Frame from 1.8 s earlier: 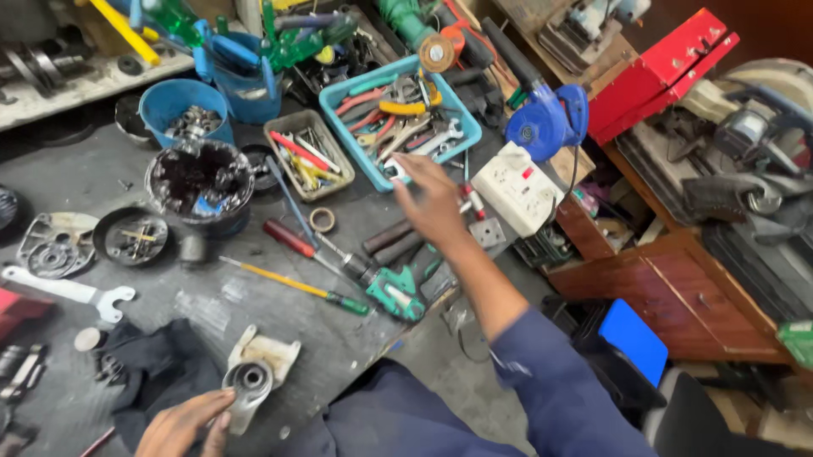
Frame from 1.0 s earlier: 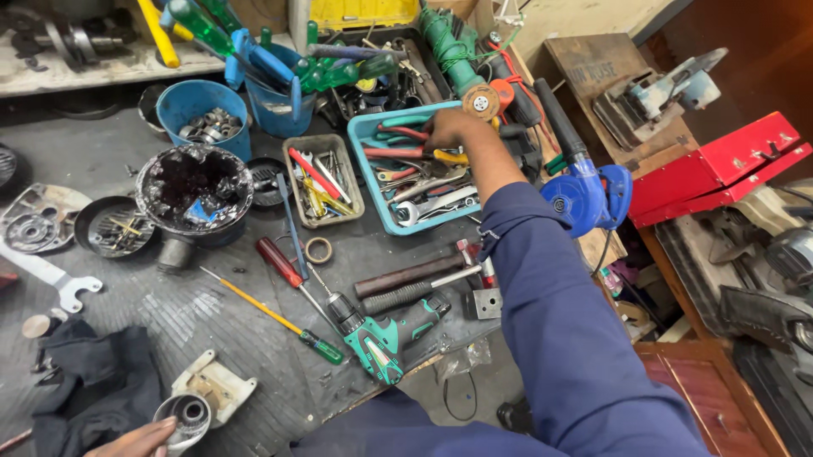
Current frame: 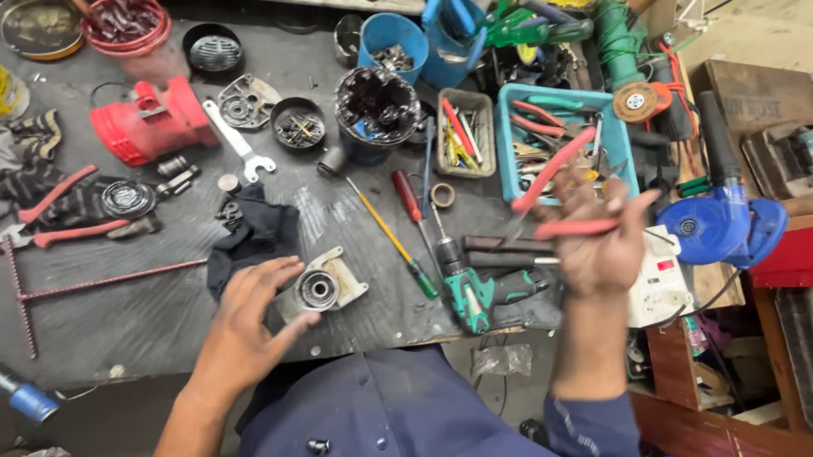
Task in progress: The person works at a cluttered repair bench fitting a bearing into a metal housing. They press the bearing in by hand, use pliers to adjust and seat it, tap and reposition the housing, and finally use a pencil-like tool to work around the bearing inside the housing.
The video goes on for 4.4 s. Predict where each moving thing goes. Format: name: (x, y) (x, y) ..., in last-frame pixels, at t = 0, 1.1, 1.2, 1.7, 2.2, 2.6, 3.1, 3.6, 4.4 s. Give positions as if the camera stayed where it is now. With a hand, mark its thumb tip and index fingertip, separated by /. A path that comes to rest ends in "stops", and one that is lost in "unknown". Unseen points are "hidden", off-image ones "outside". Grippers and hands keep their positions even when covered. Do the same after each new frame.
red-handled circlip pliers: (546, 208) (269, 283) (259, 278) (249, 280) (248, 284) (237, 292) (258, 294) (269, 292) (266, 288)
metal housing with bearing: (323, 287) (303, 289) (300, 291) (296, 294) (294, 297) (293, 297) (297, 295) stops
left hand: (314, 318)/(297, 268) (296, 326)/(280, 274) (294, 326)/(278, 273) (293, 328)/(276, 274) stops
right hand: (652, 192)/(611, 209) (355, 332)/(328, 214) (325, 321)/(319, 217) (298, 309)/(298, 219) (295, 314)/(295, 224) (295, 331)/(282, 236) (306, 330)/(305, 250) (302, 305)/(305, 253) (304, 332)/(330, 211)

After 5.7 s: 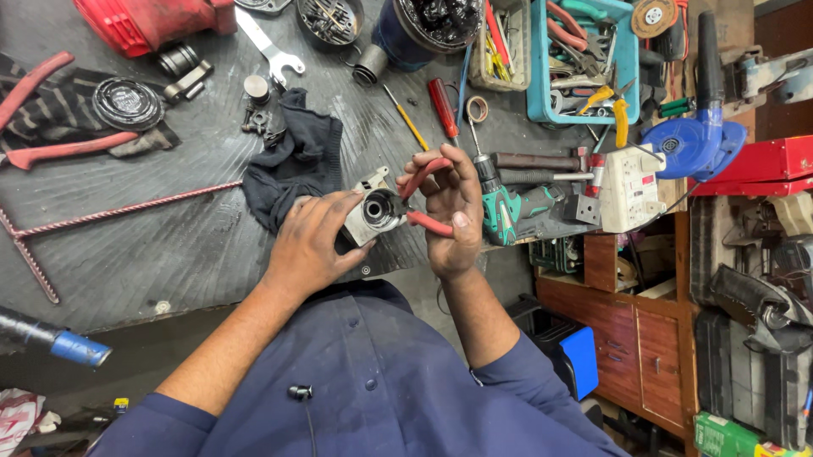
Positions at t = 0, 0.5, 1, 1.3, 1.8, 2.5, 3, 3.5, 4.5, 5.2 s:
red-handled circlip pliers: (417, 202) (416, 205) (419, 223) (419, 214) (421, 201) (424, 202) (415, 197) (417, 206) (419, 214) (421, 198)
right hand: (457, 215)/(446, 145) (452, 231)/(440, 158) (444, 228)/(432, 195) (458, 251)/(448, 168) (463, 223)/(441, 150) (465, 205)/(440, 173) (449, 204)/(422, 139) (454, 230)/(434, 147) (466, 259)/(431, 163) (458, 232)/(427, 162)

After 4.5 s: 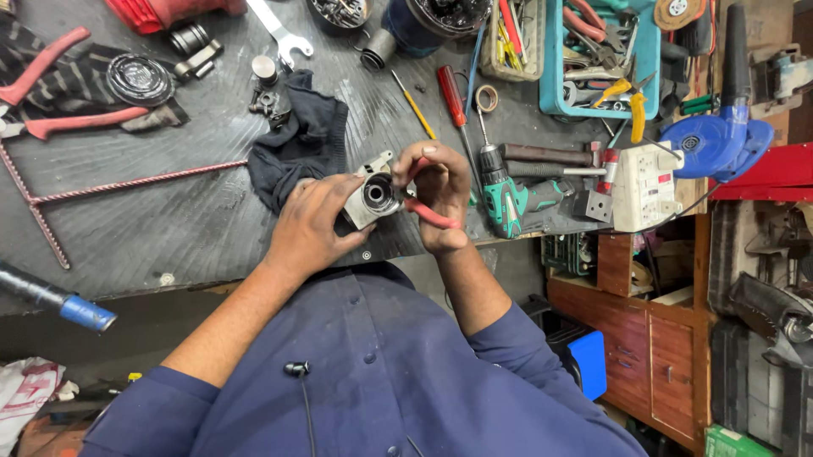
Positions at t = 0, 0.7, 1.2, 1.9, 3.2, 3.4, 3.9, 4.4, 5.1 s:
red-handled circlip pliers: (414, 194) (418, 179) (423, 184) (417, 195) (418, 178) (421, 183) (421, 187) (430, 192) (429, 190)
right hand: (460, 242)/(428, 143) (453, 214)/(425, 143) (429, 188)/(429, 149) (398, 196)/(395, 167) (458, 214)/(419, 117) (455, 221)/(421, 125) (450, 222)/(417, 141) (453, 205)/(426, 160) (456, 183)/(427, 166)

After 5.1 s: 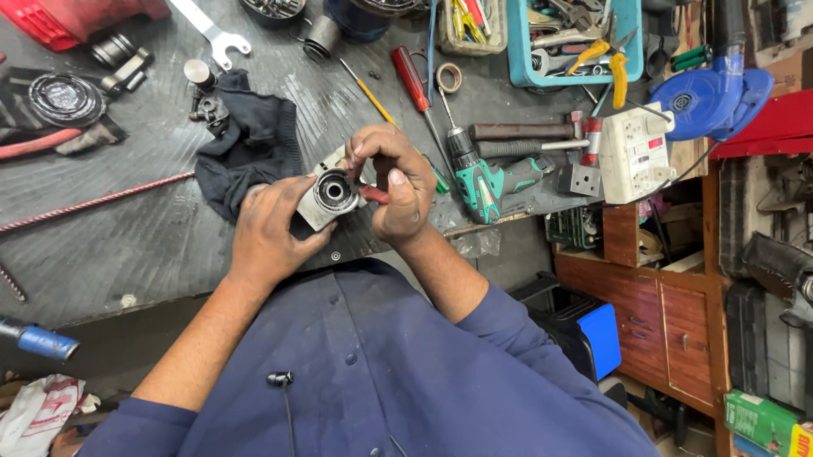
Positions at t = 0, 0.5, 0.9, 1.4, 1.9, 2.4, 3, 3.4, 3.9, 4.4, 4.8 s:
red-handled circlip pliers: (367, 185) (356, 173) (353, 176) (359, 180) (350, 170) (354, 166) (358, 178) (363, 183) (364, 184) (365, 181) (358, 174)
right hand: (394, 175)/(364, 159) (383, 185)/(352, 106) (379, 196)/(356, 123) (382, 180)/(367, 151) (369, 183)/(345, 87) (372, 190)/(356, 106) (381, 202)/(376, 144) (381, 184)/(373, 152) (371, 176)/(368, 157) (378, 172)/(378, 160) (363, 186)/(359, 113)

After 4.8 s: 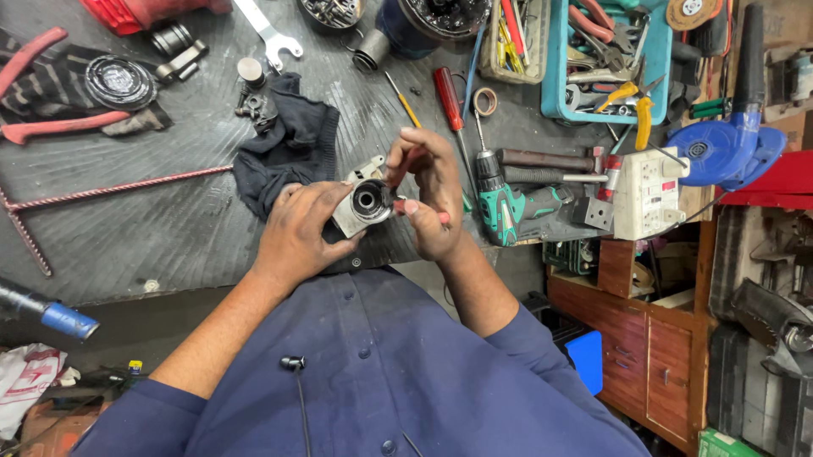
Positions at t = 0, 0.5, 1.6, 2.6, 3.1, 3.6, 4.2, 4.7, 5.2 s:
red-handled circlip pliers: (400, 194) (401, 195) (399, 204) (463, 221) (494, 205) (519, 199) (525, 202) (468, 198) (439, 197)
dark cloth rag: (287, 142) (287, 142) (287, 142) (287, 142) (287, 142) (287, 142) (282, 148) (380, 223) (237, 191)
left hand: (357, 235)/(347, 184) (357, 236)/(349, 185) (356, 237)/(347, 186) (374, 246)/(372, 220) (414, 274)/(398, 244) (393, 252)/(410, 242) (282, 202)/(270, 201) (400, 231)/(381, 208) (216, 224)/(210, 193)
right hand: (404, 206)/(408, 136) (399, 214)/(420, 137) (399, 213)/(419, 166) (538, 225)/(534, 139) (570, 211)/(568, 129) (597, 198)/(591, 117) (604, 191)/(583, 112) (550, 187)/(535, 101) (526, 204)/(527, 109)

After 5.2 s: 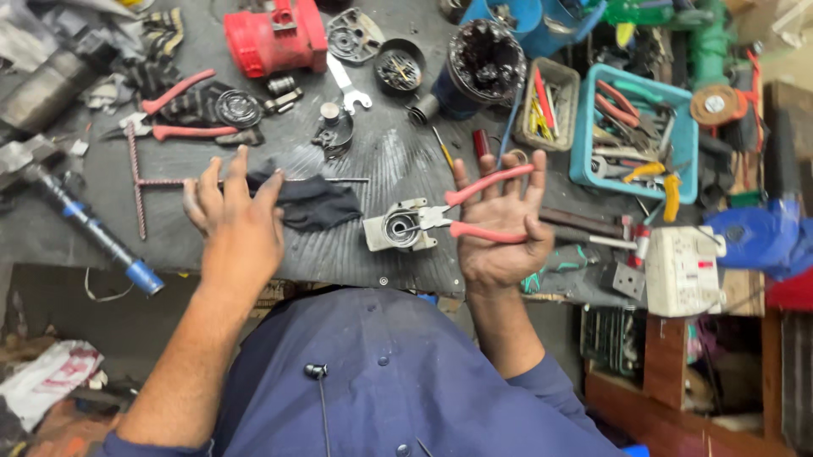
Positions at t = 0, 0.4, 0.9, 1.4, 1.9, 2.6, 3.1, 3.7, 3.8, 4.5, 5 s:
red-handled circlip pliers: (462, 212) (446, 248) (436, 224) (453, 247) (479, 251) (511, 319) (514, 343) (516, 351) stops
dark cloth rag: (299, 201) (279, 203) stops
yellow-handled long-nose pliers: (662, 179) (662, 179) (662, 179) (663, 172) (683, 172) (551, 278) (548, 287) (568, 297) (560, 295) (554, 299) (574, 304)
left hand: (281, 208)/(284, 180) (416, 262)/(434, 257) (454, 243)/(470, 210) (466, 265)/(481, 237) (501, 263)/(503, 250) (515, 331)/(515, 343) (525, 358)/(514, 371) (528, 372)/(515, 381) (526, 375)/(515, 382) (526, 381)/(518, 386) (528, 381)/(509, 386)
right hand: (535, 220)/(542, 149) (501, 307)/(546, 232) (480, 294)/(516, 252) (633, 170)/(680, 172) (679, 173)/(682, 187) (541, 270)/(552, 255) (539, 269)/(558, 265) (548, 298)/(562, 271) (545, 295)/(564, 271) (545, 290)/(564, 275) (548, 290)/(570, 271)

